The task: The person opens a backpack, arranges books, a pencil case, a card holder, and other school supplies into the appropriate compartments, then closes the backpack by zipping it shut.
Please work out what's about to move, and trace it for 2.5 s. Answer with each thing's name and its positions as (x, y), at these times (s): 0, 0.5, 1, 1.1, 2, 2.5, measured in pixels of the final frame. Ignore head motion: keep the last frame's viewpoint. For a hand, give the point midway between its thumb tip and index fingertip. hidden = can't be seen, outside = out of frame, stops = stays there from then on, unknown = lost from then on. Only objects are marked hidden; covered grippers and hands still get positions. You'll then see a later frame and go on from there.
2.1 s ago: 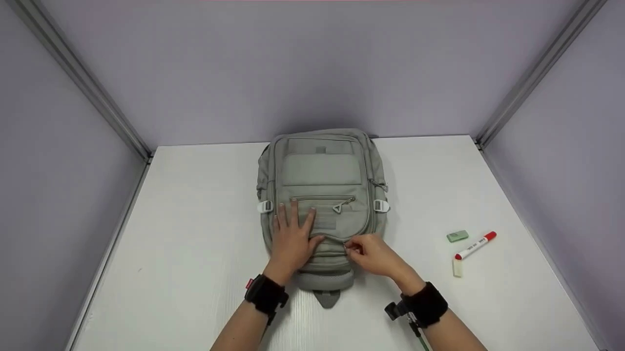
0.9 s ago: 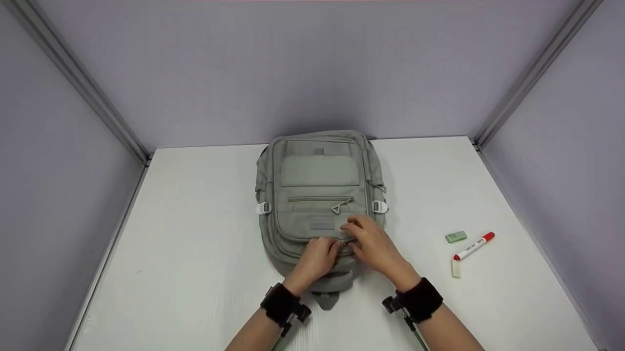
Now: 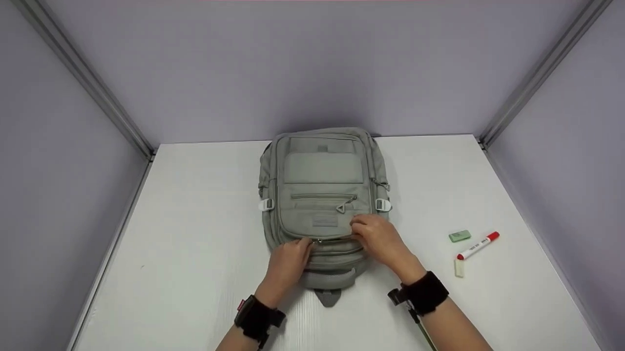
left hand: (310, 246) (298, 247) (277, 243) (273, 241) (264, 215) (264, 206)

